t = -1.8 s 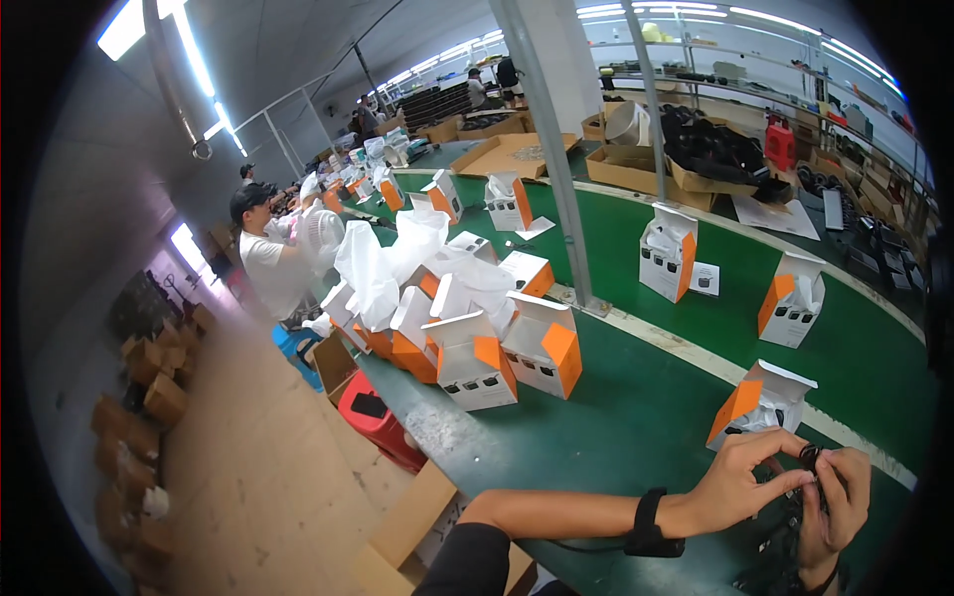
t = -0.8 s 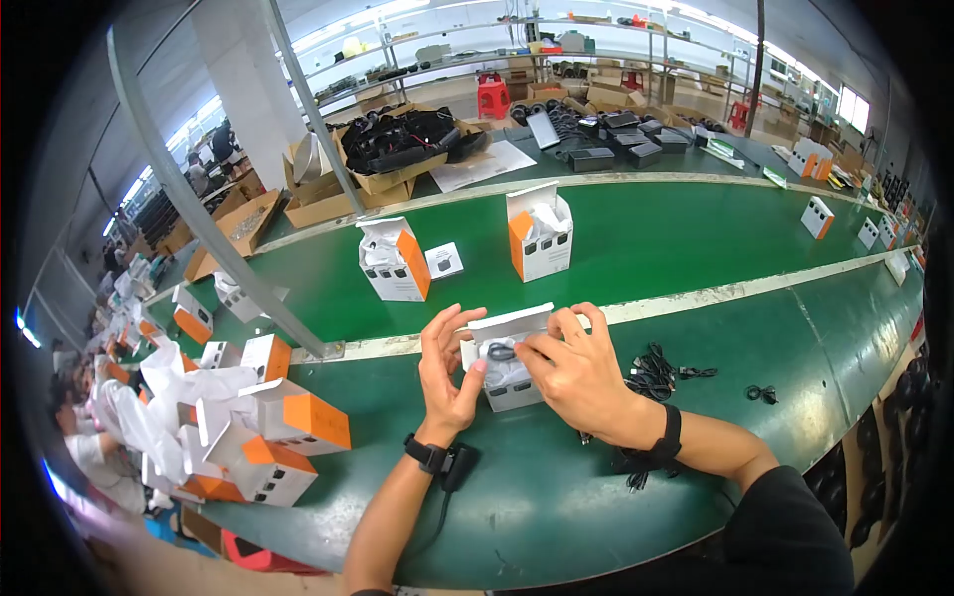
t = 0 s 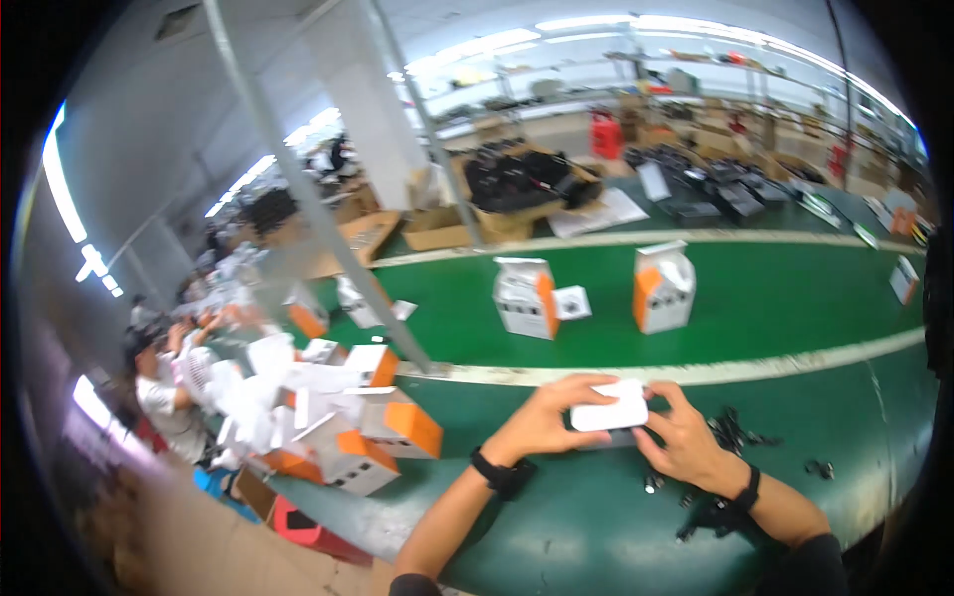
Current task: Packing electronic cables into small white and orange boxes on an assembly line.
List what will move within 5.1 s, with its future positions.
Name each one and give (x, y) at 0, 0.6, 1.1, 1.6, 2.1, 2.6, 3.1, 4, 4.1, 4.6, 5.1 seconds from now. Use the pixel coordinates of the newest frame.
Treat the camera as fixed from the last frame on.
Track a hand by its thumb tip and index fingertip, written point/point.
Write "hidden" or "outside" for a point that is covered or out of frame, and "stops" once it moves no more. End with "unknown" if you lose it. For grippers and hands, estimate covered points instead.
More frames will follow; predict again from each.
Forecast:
white and orange box: (608, 413) (599, 427) (690, 345) (739, 323) (789, 297) stops
white and orange box: (663, 291) (663, 291) (663, 291) (663, 291) (675, 322) (583, 398) (582, 407) (528, 410) (524, 409) (507, 411) (498, 415)
coiled black cable: hidden hidden hidden hidden hidden (636, 461) (633, 471) (538, 401) (538, 393) hidden hidden
left hand: (606, 440)/(616, 401) (601, 436)/(620, 404) (546, 396)/(559, 371) (553, 380)/(568, 370) (564, 387)/(574, 374) (537, 417)/(551, 359) (566, 444)/(556, 375) (518, 413)/(496, 371) (516, 412)/(496, 369) (542, 397)/(531, 361) (537, 426)/(546, 403)
right hand: (641, 432)/(639, 418) (630, 437)/(629, 407) (706, 363)/(720, 321) unknown

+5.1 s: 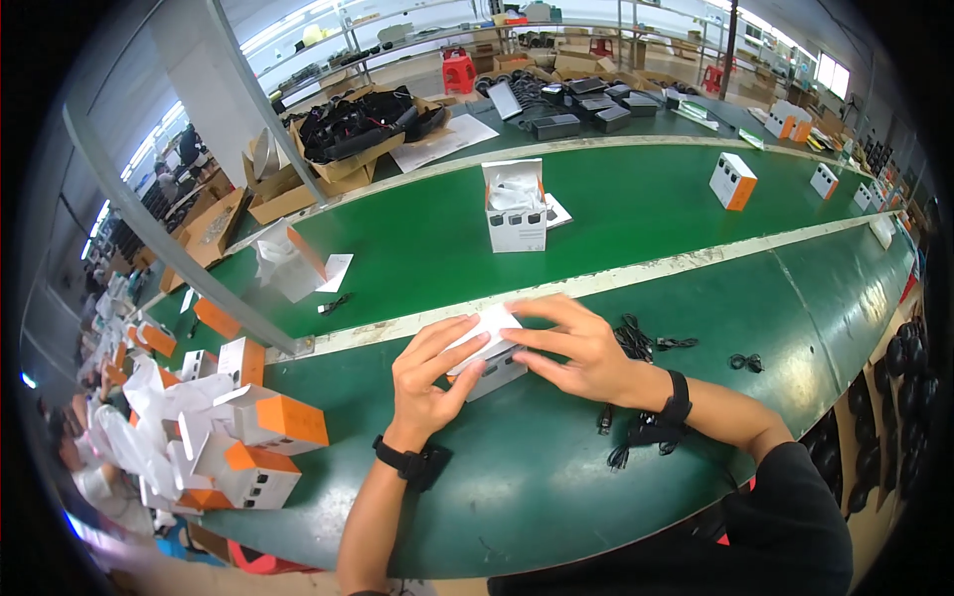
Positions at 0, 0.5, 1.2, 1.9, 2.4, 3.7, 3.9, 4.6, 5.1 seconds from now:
white and orange box: (489, 353) (541, 327) (701, 163) stops
white and orange box: (516, 207) (516, 207) (547, 203) (602, 398) (571, 385) (526, 396) (527, 403) (509, 402) (614, 262)
coiled black cable: hidden hidden hidden (650, 346) (676, 322) hidden hidden hidden hidden
left hand: (485, 366)/(490, 336) (481, 386)/(472, 315) (424, 338)/(425, 299) (570, 460)/(556, 354) (551, 437)/(554, 331) (515, 394)/(520, 353) (516, 439)/(525, 403) (499, 444)/(520, 411) (455, 472)/(441, 405)
right hand: (529, 358)/(523, 342) (540, 353)/(542, 312) (553, 228)/(563, 179) (650, 356)/(650, 334) (671, 331)/(680, 322) (563, 426)/(561, 392) (574, 439)/(576, 406) (559, 450)/(545, 406) (637, 274)/(646, 238)

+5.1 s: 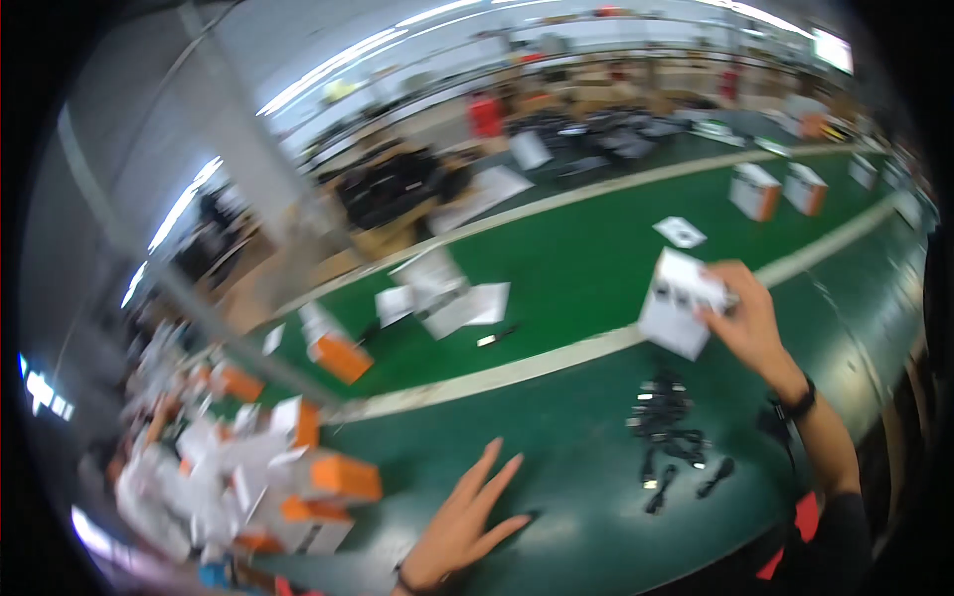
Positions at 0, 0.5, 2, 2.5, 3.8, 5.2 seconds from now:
white and orange box: (683, 304) (802, 196) stops
small white leaflet: (680, 232) (685, 228) hidden hidden outside hidden
small white leaflet: (394, 304) (394, 304) (439, 328) (457, 337) hidden hidden
left hand: (533, 521)/(522, 459) (495, 550)/(483, 505) (433, 317)/(426, 317) (468, 329)/(451, 322) outside (527, 303)/(473, 269)
right hand: (707, 316)/(713, 278) (691, 237)/(700, 213) (559, 305)/(526, 278) (565, 283)/(548, 262) outside/(371, 566) (575, 304)/(588, 292)

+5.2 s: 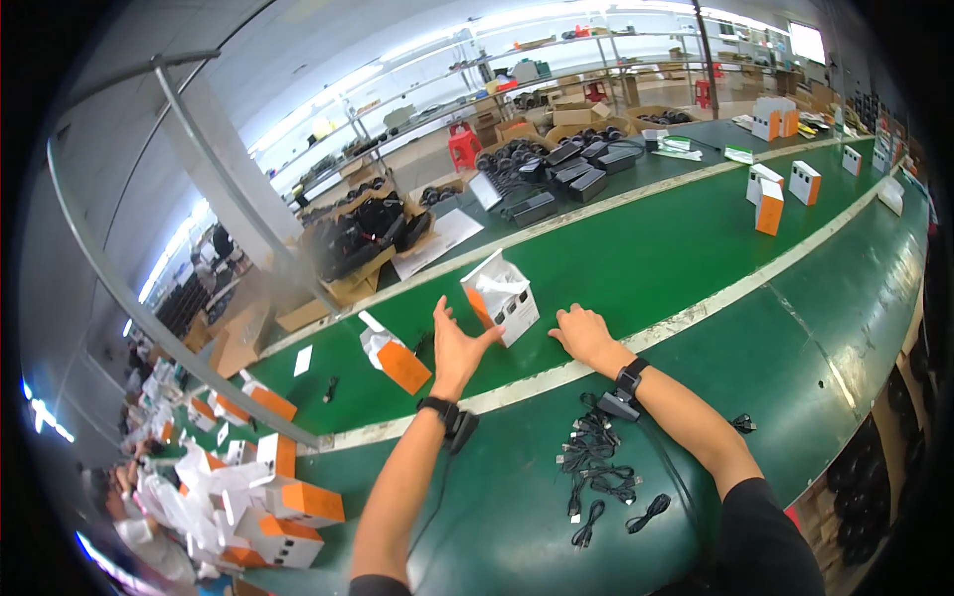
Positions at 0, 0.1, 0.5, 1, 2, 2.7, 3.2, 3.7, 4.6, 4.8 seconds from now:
white and orange box: (501, 299) (507, 296) (489, 410) (460, 454) (455, 451) (454, 468) (486, 431) (638, 261) (691, 238) (691, 238)
white and orange box: (394, 358) (394, 358) (394, 358) (394, 358) (394, 358) (394, 358) (394, 358) (479, 325) (404, 460) (404, 458)
coiled black cable: hidden hidden (556, 302) (436, 458) hidden hidden hidden hidden hidden hidden
coiled black cable: hidden hidden hidden hidden hidden hidden hidden hidden (555, 398) (518, 413)
left hand: (506, 334)/(452, 302) (514, 317)/(465, 289) (493, 437)/(457, 395) (472, 454)/(440, 425) (448, 446)/(440, 422) (464, 477)/(463, 456) (433, 443)/(415, 391) (494, 352)/(427, 298) (446, 450)/(402, 426) (443, 451)/(410, 424)
right hand: (556, 333)/(568, 321) (568, 330)/(571, 319) (561, 322)/(555, 302) (472, 470)/(443, 453) (479, 463)/(456, 448) (488, 468)/(474, 450) (515, 437)/(486, 396) (640, 267)/(651, 251) (575, 407)/(565, 398) (497, 491)/(469, 488)

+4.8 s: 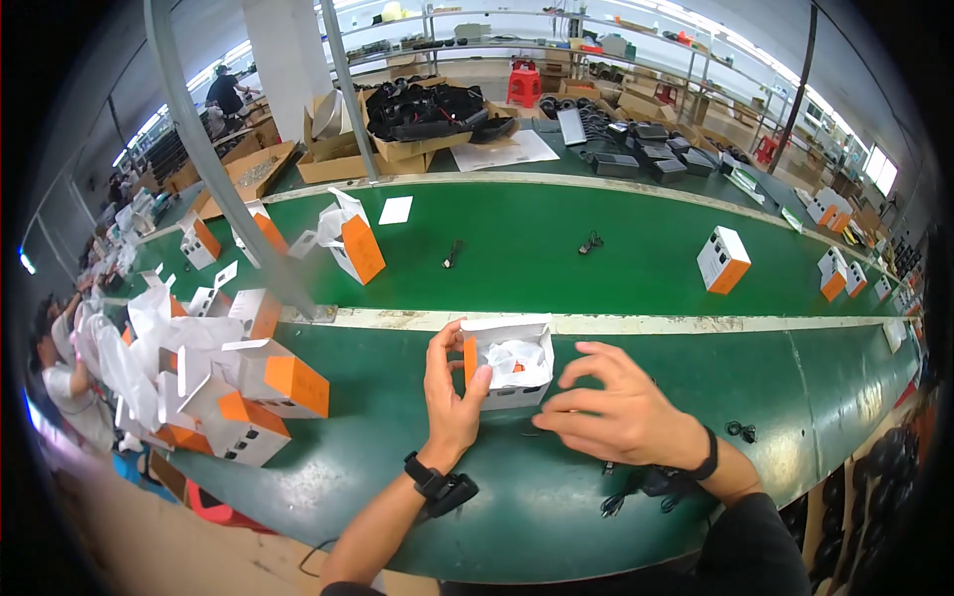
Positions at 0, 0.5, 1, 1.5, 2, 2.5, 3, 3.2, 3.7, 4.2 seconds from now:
white and orange box: (508, 364) (499, 361) (506, 365) (534, 374) (592, 343) (764, 251) stops
coiled black cable: (593, 348) (486, 352) (503, 353) hidden hidden hidden hidden hidden hidden hidden
coiled black cable: (590, 244) (590, 244) (590, 244) (590, 244) (590, 244) (590, 244) (658, 242) (664, 244) (660, 241) (670, 249)
small white leaflet: (395, 210) (395, 210) (395, 210) (395, 210) (395, 210) (395, 210) (395, 210) (491, 194) (534, 184) (407, 220)
left hand: (497, 366)/(462, 324) (453, 360)/(465, 334) (482, 350)/(479, 332) (492, 383)/(497, 361) (504, 394)/(505, 337) (517, 271)/(520, 256) (510, 248)/(487, 228) (470, 221)/(437, 210) (493, 219)/(488, 214) (408, 263)/(396, 253)
right hand: (571, 426)/(552, 417) (531, 374)/(507, 351) (537, 387)/(538, 355) (538, 382)/(534, 357) (561, 360)/(566, 320) (652, 249)/(667, 233) (643, 257)/(650, 251) (650, 257)/(659, 247) (659, 255)/(667, 247) (666, 253)/(672, 245)

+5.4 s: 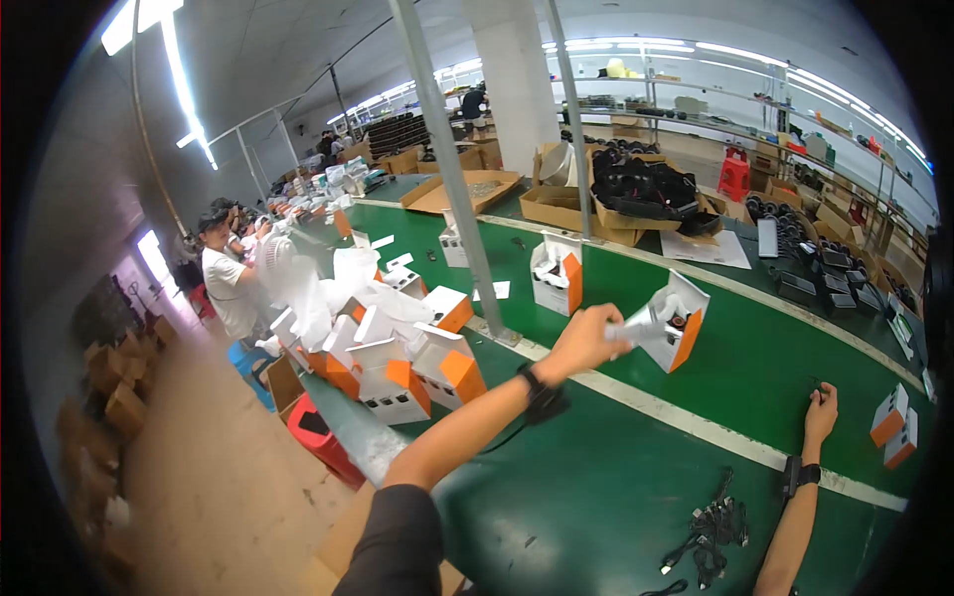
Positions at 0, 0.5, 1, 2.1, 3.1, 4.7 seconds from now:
white and orange box: (672, 323) (672, 323) (672, 323) (605, 450) (589, 479) (609, 489)
coiled black cable: (817, 390) (823, 357) (703, 384) (676, 458) (582, 475) hidden
small white leaflet: (637, 328) (345, 533) hidden hidden hidden hidden
left hand: (620, 347)/(610, 328) (367, 537)/(364, 535) (405, 558)/(396, 560) (536, 543)/(526, 450) (588, 497)/(584, 449) (563, 518)/(584, 492)
right hand: (820, 389)/(825, 381) (828, 357)/(833, 341) (682, 408)/(711, 341) (638, 485)/(650, 437) (602, 512)/(596, 492) (614, 515)/(630, 494)

